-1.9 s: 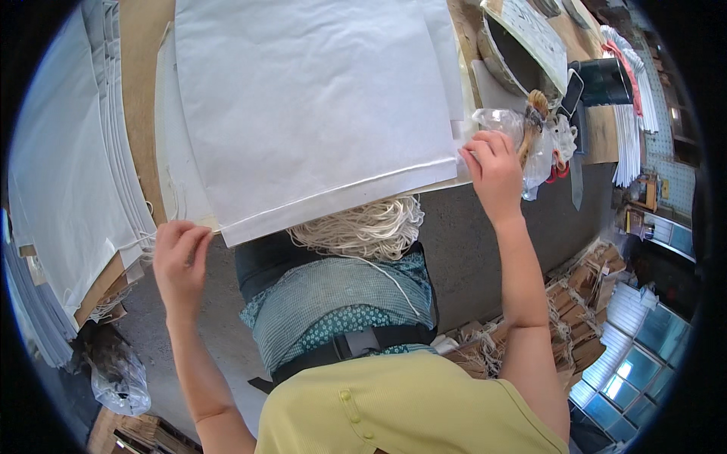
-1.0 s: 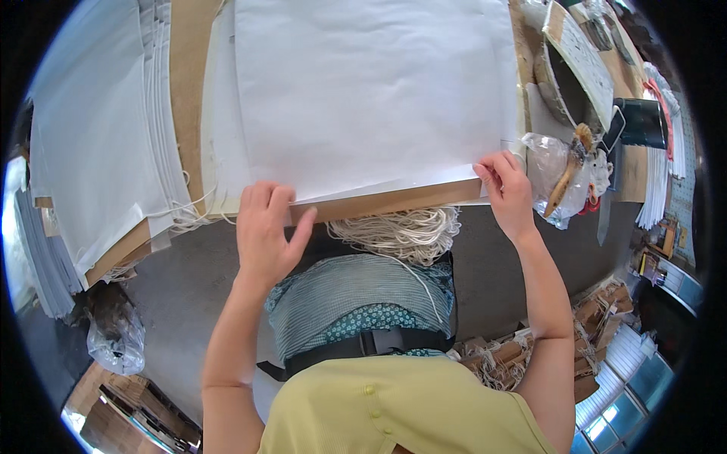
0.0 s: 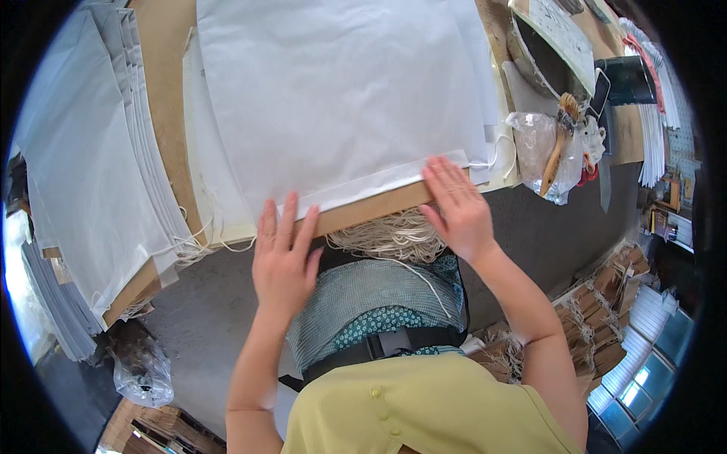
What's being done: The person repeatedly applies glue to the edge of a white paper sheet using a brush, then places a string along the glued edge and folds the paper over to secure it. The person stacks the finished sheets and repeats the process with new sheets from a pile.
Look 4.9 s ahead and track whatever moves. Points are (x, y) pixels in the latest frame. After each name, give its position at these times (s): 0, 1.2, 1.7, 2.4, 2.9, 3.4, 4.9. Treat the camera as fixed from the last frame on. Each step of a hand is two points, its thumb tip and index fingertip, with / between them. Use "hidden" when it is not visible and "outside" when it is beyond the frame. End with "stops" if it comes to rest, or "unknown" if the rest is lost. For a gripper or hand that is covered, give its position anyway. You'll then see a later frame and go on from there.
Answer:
white paper bag: (335, 74) (87, 163) (68, 173) stops
white paper bag: hidden (347, 5) (347, 5) (347, 5) (364, 8) (353, 59) (344, 108)
wooden glue brush: (559, 142) (559, 142) (559, 142) (561, 140) (600, 100) (588, 116) (560, 148)
white string: (236, 247) (270, 237) hidden hidden hidden hidden hidden
left hand: (317, 249)/(317, 207) (119, 285)/(89, 304) (203, 196)/(193, 174) (227, 161)/(228, 133) (256, 125)/(244, 119) (306, 249)/(299, 218) (344, 262)/(339, 254)
right hand: (425, 203)/(423, 170) (292, 224)/(284, 221) (569, 169)/(569, 156) (559, 164)/(551, 138) (585, 90)/(582, 93) (581, 105)/(573, 107) (403, 243)/(397, 230)

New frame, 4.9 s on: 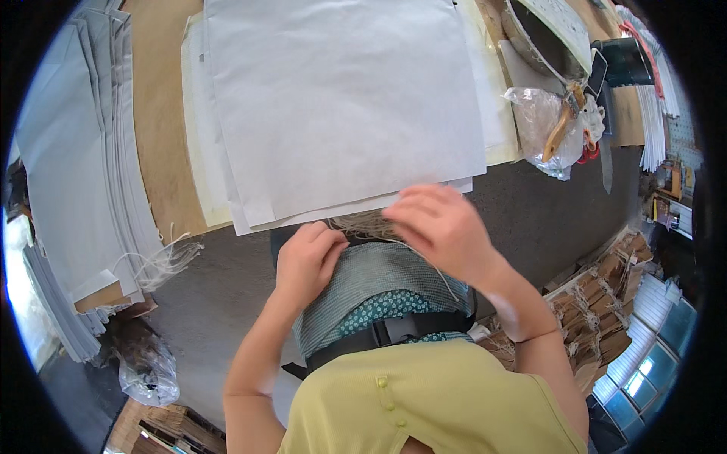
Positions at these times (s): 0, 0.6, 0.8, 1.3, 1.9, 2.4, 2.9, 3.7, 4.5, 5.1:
white paper bag: (341, 85) (341, 85) (341, 85) (341, 85) (340, 76) (337, 75) (338, 74) (301, 28) (43, 175) (69, 164)
white paper bag: hidden hidden hidden hidden hidden hidden hidden hidden (310, 32) (353, 23)
wooden glue brush: (561, 123) (561, 123) (561, 123) (561, 123) (561, 123) (561, 123) (561, 123) (561, 123) (570, 115) (575, 109)
white string: hidden (340, 283) (335, 245) (357, 180) (364, 180) (202, 225) (214, 227) (178, 241) hidden hidden
left hand: (348, 243)/(342, 235) (305, 303)/(314, 298) (197, 277)/(194, 269) (225, 221)/(226, 205) (305, 218)/(276, 192) (275, 195)/(269, 196) (354, 214)/(356, 170) (250, 203)/(253, 209) (118, 279)/(90, 276) (296, 224)/(303, 209)
right hand: (408, 220)/(402, 205) (393, 276)/(383, 263) (467, 208)/(464, 219) (479, 170)/(484, 161) (469, 162)/(472, 158) (458, 144)/(464, 140) (457, 145)/(465, 136) (466, 151)/(470, 143) (294, 214)/(284, 186) (571, 113)/(575, 104)

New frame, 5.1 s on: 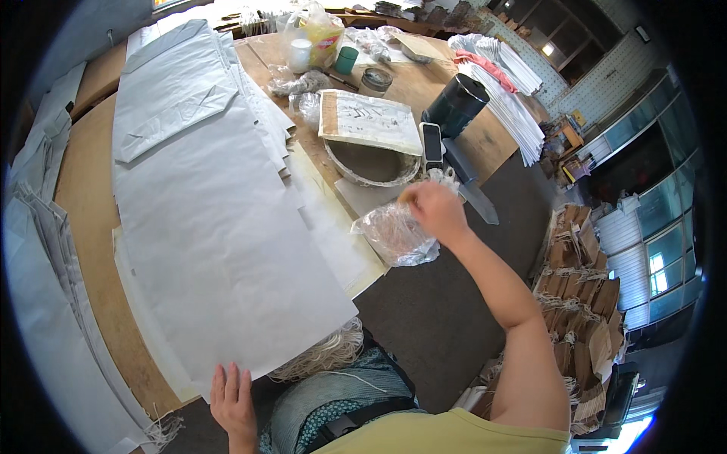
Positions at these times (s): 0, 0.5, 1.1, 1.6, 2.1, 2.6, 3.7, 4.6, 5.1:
white paper bag: (222, 233) (227, 226) (236, 266) (234, 281) (237, 284) (237, 284) (229, 263) (232, 269) (224, 251)
wooden glue brush: (411, 197) (420, 158) (315, 314) (413, 200) (408, 208) stops
white string: hidden hidden hidden hidden hidden (297, 378) (283, 340) (201, 392) (192, 396)
left hand: (246, 384)/(245, 373) (260, 378)/(252, 364) (241, 384)/(239, 378) (227, 398)/(223, 393) (287, 378)/(283, 376) (292, 389)/(289, 387) (231, 384)/(223, 369) (279, 363)/(273, 337) (243, 392)/(220, 364)
right hand: (412, 201)/(412, 192) (409, 156)/(413, 162) (301, 320)/(303, 316) (412, 210)/(409, 192) (330, 325)/(322, 319) (314, 379)/(303, 368) (351, 311)/(347, 304) (333, 286)/(335, 281) (350, 310)/(337, 283)

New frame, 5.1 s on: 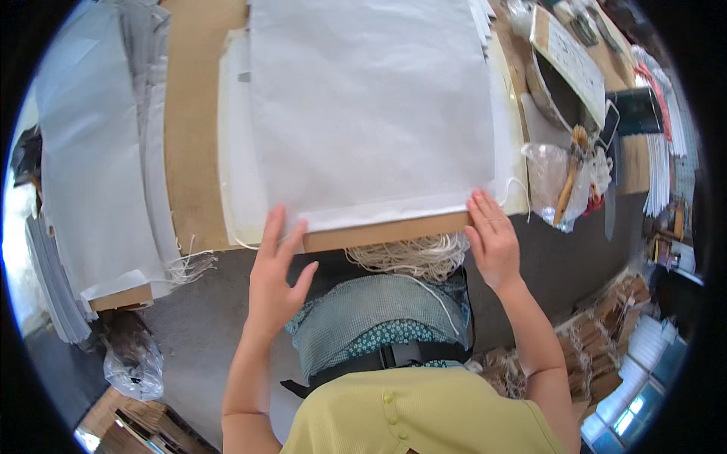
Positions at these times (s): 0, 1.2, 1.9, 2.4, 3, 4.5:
white paper bag: (373, 96) (93, 156) stops
white paper bag: hidden outside outside outside outside (388, 103)
wooden glue brush: (570, 174) (570, 174) (570, 174) (570, 174) (570, 174) (490, 186)
left hand: (309, 262)/(302, 220) (117, 241)/(99, 233) (233, 128)/(216, 108) (232, 127)/(217, 107) (231, 123)/(219, 107) (311, 242)/(315, 233)
right hand: (468, 230)/(475, 196) (291, 211)/(277, 201) (382, 7)/outside outside (474, 97)/(470, 86) (483, 180)/(480, 180)

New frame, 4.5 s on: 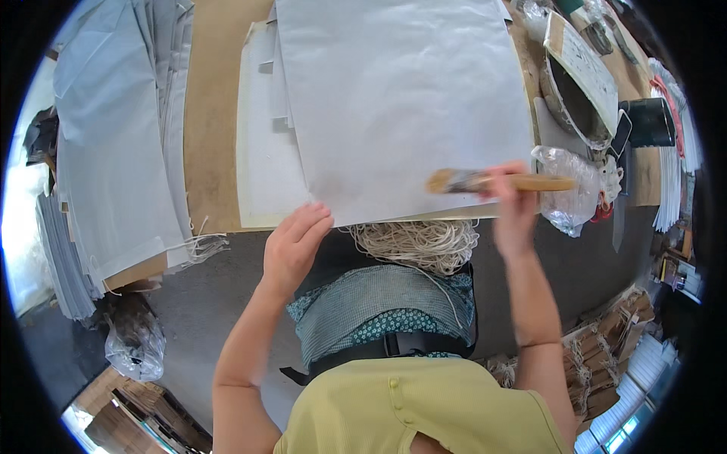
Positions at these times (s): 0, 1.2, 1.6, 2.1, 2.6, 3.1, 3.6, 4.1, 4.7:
white paper bag: (403, 96) (387, 124) (387, 124) (387, 124) (380, 117) (379, 119) (385, 110) (347, 82) (117, 154)
wooden glue brush: (500, 182) (577, 182) stops
white string: hidden hidden (356, 284) (396, 214) (382, 215) (265, 222) (262, 217) (204, 242) (232, 266)
left hand: (323, 228)/(328, 219) (369, 257)/(367, 255) (259, 289)/(256, 283) (277, 227)/(283, 214) (321, 232)/(309, 218) (370, 231)/(382, 204) (335, 250)/(345, 212) (260, 223)/(258, 224) (115, 310)/(107, 309)
right hand: (492, 174)/(490, 174) (478, 214)/(475, 200) (452, 275)/(448, 280) (508, 212)/(512, 202) (486, 201)/(492, 198) (477, 194)/(482, 189) (436, 238)/(439, 201) (466, 206)/(468, 200) (253, 257)/(251, 253)

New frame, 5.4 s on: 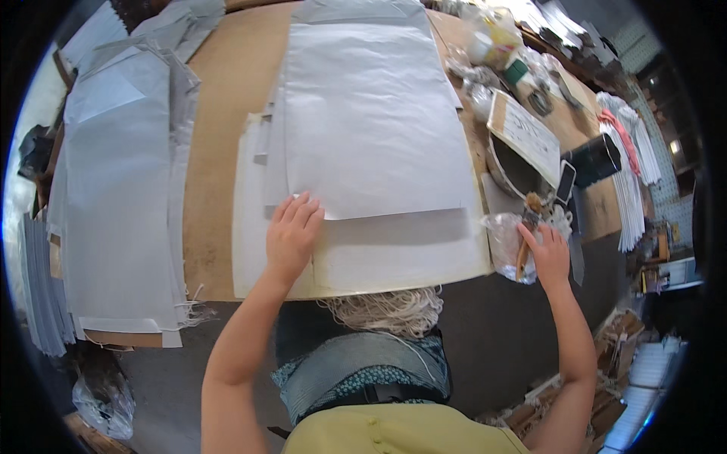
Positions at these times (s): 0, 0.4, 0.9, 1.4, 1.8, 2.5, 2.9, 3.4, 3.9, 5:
white paper bag: (373, 113) (373, 197) (373, 207) (362, 213) (362, 213) (362, 213) (362, 213) (362, 213) (357, 202) (355, 207)
wooden glue brush: (527, 236) (451, 261) (467, 270) (534, 232) (523, 236) stops
white string: hidden hidden hidden hidden hidden (372, 323) (347, 329) (368, 284) (244, 290) (256, 299)
left hand: (315, 224)/(322, 211) (317, 314)/(321, 300) (315, 306)/(320, 301) (317, 333)/(316, 322) (344, 329)/(343, 325) (360, 334)/(358, 328) (235, 331)/(232, 324) (257, 298)/(261, 290) (306, 295)/(299, 288) (344, 312)/(354, 280)
right hand: (539, 244)/(526, 225) (445, 257)/(445, 258) (460, 266)/(464, 267) (546, 237)/(543, 224) (423, 291)/(419, 280) (393, 327)/(386, 313) (443, 312)/(443, 320) (458, 279)/(463, 274) (446, 258)/(451, 256) (436, 259)/(440, 258)

